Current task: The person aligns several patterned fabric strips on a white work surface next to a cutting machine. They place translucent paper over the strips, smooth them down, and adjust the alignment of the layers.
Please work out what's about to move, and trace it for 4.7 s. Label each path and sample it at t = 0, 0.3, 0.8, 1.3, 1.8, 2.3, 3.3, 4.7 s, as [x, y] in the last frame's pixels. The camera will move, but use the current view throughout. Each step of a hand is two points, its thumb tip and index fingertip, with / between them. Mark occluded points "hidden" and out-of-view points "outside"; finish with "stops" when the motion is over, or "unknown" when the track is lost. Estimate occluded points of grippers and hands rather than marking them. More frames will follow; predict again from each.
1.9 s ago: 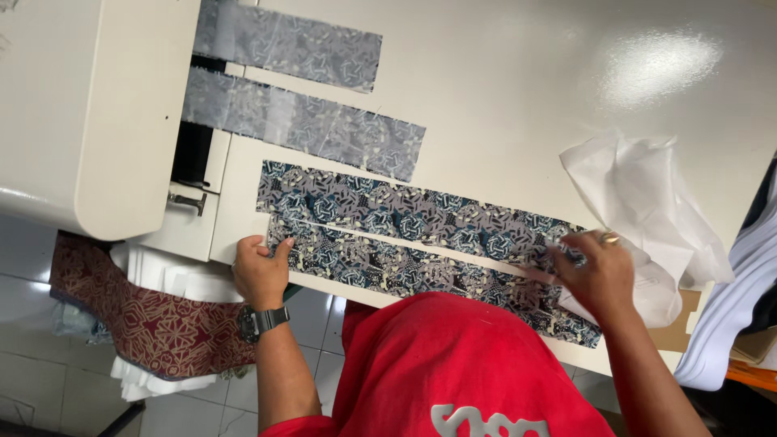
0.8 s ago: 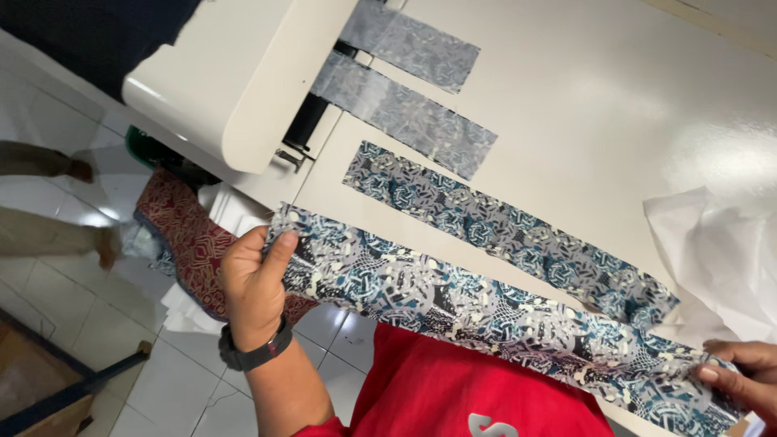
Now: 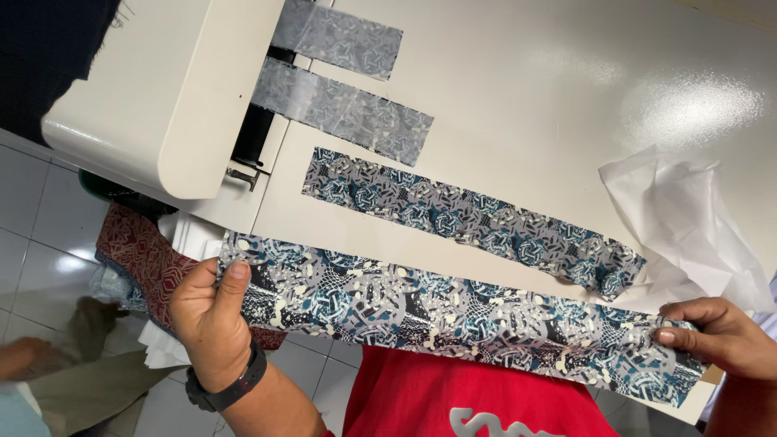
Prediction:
blue patterned fabric strip: [459, 316] [452, 309] [452, 274] [464, 272] [504, 272] [537, 232] [545, 184] [569, 154]
blue patterned fabric strip: [471, 220] [471, 220] [471, 220] [485, 216] [523, 213] [561, 168] [560, 115] [615, 98]
long translucent white strip: hidden hidden hidden hidden hidden hidden [768, 237] [558, 257]
left hand: [240, 263]/[247, 259] [264, 243]/[269, 242] [316, 211]/[296, 202] [403, 227]/[369, 194] [444, 229]/[412, 193] [478, 187]/[450, 146] [489, 125]/[465, 85] [478, 211]/[474, 201]
right hand: [659, 330]/[658, 338] [623, 328]/[625, 333] [555, 302]/[571, 300] [526, 294]/[554, 260] [568, 290]/[598, 258] [604, 246]/[637, 218] [727, 200]/[757, 178] [687, 295]/[679, 299]

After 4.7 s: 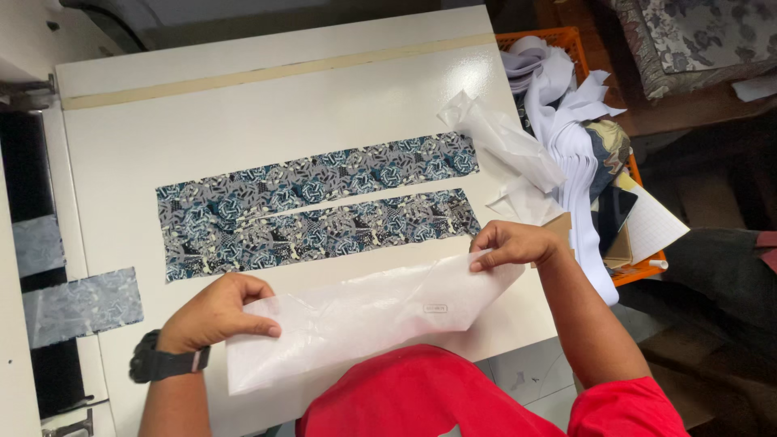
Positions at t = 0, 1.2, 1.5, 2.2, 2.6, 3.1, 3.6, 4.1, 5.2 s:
long translucent white strip: [370, 313] [322, 231] [331, 230] [327, 232] [327, 231] [326, 229] [321, 233] [320, 233] [313, 232]
left hand: [277, 331]/[273, 320] [211, 248]/[198, 258] [201, 253]/[194, 259] [192, 235]/[185, 252] [199, 238]/[183, 243] [197, 234]/[186, 252] [184, 240]/[174, 235] [194, 244]/[178, 245] [242, 236]/[188, 226]
right hand: [474, 269]/[475, 273] [448, 204]/[453, 226] [434, 213]/[454, 207] [437, 214]/[444, 211] [437, 213]/[444, 212] [436, 213]/[444, 211] [434, 223]/[442, 221] [435, 222]/[442, 220] [436, 215]/[446, 214]

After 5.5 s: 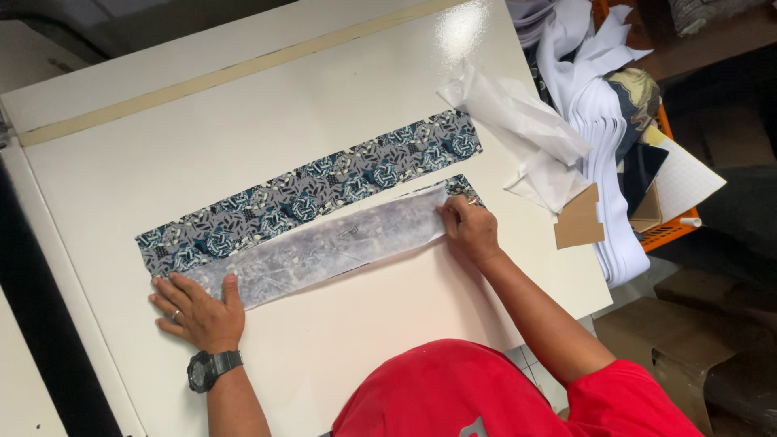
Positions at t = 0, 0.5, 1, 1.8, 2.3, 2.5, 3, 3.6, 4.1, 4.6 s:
blue patterned fabric strip: [325, 251] [325, 251] [325, 251] [327, 246] [326, 249] [326, 249] [326, 249] [304, 261] [301, 262] [316, 264]
long translucent white strip: [310, 256] [303, 256] [299, 254] [300, 256] [302, 256] [303, 258] [303, 258] [283, 266] [281, 268] [296, 272]
small translucent white piece: [549, 182] [549, 182] [549, 182] [549, 182] [549, 182] [549, 182] [549, 182] [535, 177] [546, 172] [566, 167]
left hand: [232, 275]/[170, 275] [232, 274]/[170, 274] [244, 272]/[180, 274] [244, 274]/[180, 275] [241, 275]/[179, 276] [245, 280]/[181, 279] [236, 290]/[156, 292] [240, 301]/[179, 299] [239, 304]/[174, 305] [310, 288]/[251, 265]
right hand: [439, 209]/[448, 206] [451, 209]/[436, 185] [406, 228]/[421, 186] [388, 244]/[399, 197] [398, 235]/[400, 213] [373, 254]/[382, 205] [405, 246]/[428, 184] [536, 184]/[539, 182] [558, 170]/[557, 171] [573, 170]/[574, 171]

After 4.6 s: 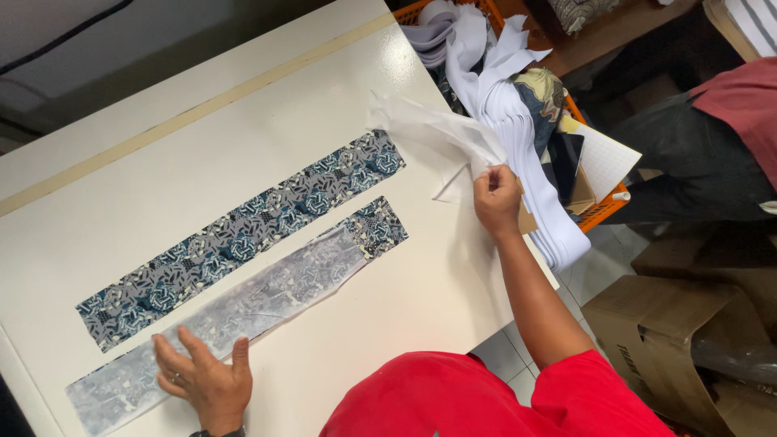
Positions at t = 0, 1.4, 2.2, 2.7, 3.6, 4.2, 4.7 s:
blue patterned fabric strip: [246, 311] [246, 311] [246, 311] [246, 311] [246, 311] [243, 315] [239, 333]
long translucent white strip: [226, 322] [226, 322] [226, 322] [226, 322] [226, 322] [217, 329] [205, 355]
small translucent white piece: [483, 170] [348, 255] [362, 233] [363, 232] [364, 233] [355, 242] [331, 271]
left hand: [242, 339]/[180, 328] [318, 275]/[326, 268] [347, 249]/[334, 230] [357, 251]/[334, 227] [364, 261]/[333, 226] [239, 321]/[190, 326] [176, 364]/[120, 396]
right hand: [484, 174]/[486, 174] [373, 243]/[375, 238] [385, 227]/[385, 222] [387, 225]/[385, 217] [367, 252]/[379, 208] [405, 252]/[415, 222] [409, 265]/[415, 238]

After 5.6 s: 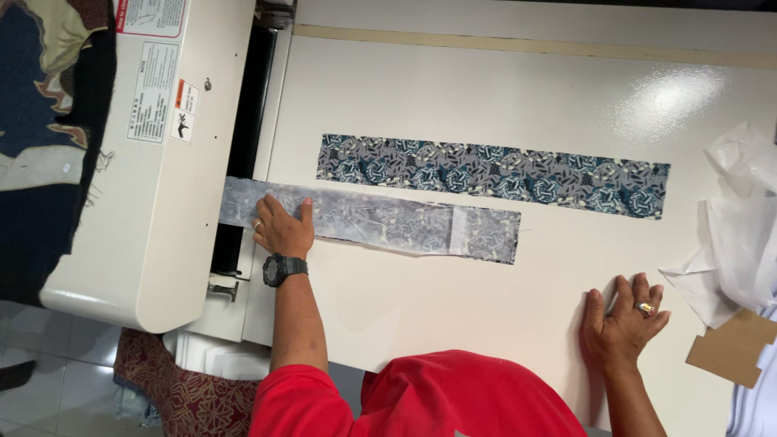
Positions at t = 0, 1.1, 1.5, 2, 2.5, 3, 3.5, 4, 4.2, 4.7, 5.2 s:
blue patterned fabric strip: [358, 220] [265, 197] stops
long translucent white strip: [330, 216] [255, 203] stops
small translucent white piece: [483, 233] [398, 199] stops
long translucent white strip: [743, 225] [750, 216] outside [766, 261] [714, 305] [647, 265] [504, 241] [464, 170] [465, 169] [465, 164] [464, 162]
left hand: [310, 202]/[266, 195] [426, 203]/[398, 164] [473, 218]/[448, 173] [722, 344]/[723, 308] [586, 312]/[586, 309] [486, 265]/[466, 258] [379, 236]/[370, 232] [327, 129]/[329, 142] [340, 122]/[333, 136] stops
right hand: [593, 294]/[621, 280] [774, 211]/outside outside outside outside outside [715, 203]/[710, 207] [626, 168]/[626, 173] [609, 161]/[615, 170] [611, 155]/[619, 165] [605, 153]/[613, 163]

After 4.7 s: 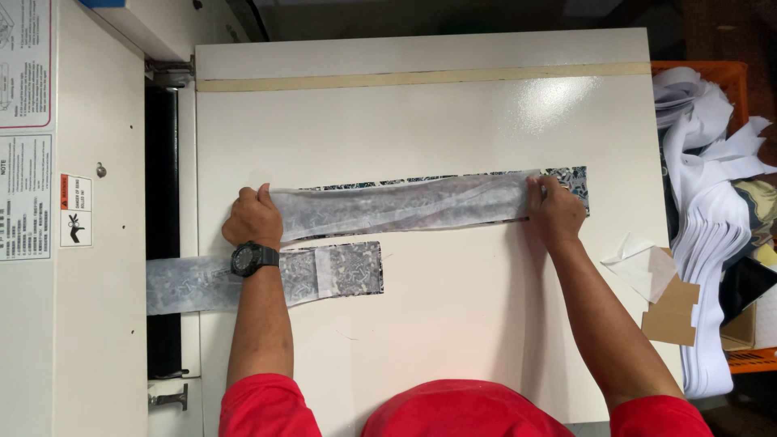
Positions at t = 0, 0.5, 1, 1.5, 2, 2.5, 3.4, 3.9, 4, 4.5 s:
left hand: [264, 184]/[255, 200] [263, 185]/[251, 199] [329, 209]/[297, 189] [325, 216]/[280, 192] [324, 219]/[281, 192] [298, 214]/[284, 196] [308, 218]/[285, 198] [309, 223]/[284, 198] [310, 223]/[284, 198] [310, 221]/[292, 196]
right hand: [531, 179]/[540, 185] [526, 178]/[535, 185] [523, 179]/[532, 182] [526, 181]/[536, 184] [524, 172]/[536, 167] [337, 230]/[330, 217] [339, 227]/[330, 224] [336, 231]/[338, 225] [336, 232]/[339, 227] [346, 236]/[332, 217]

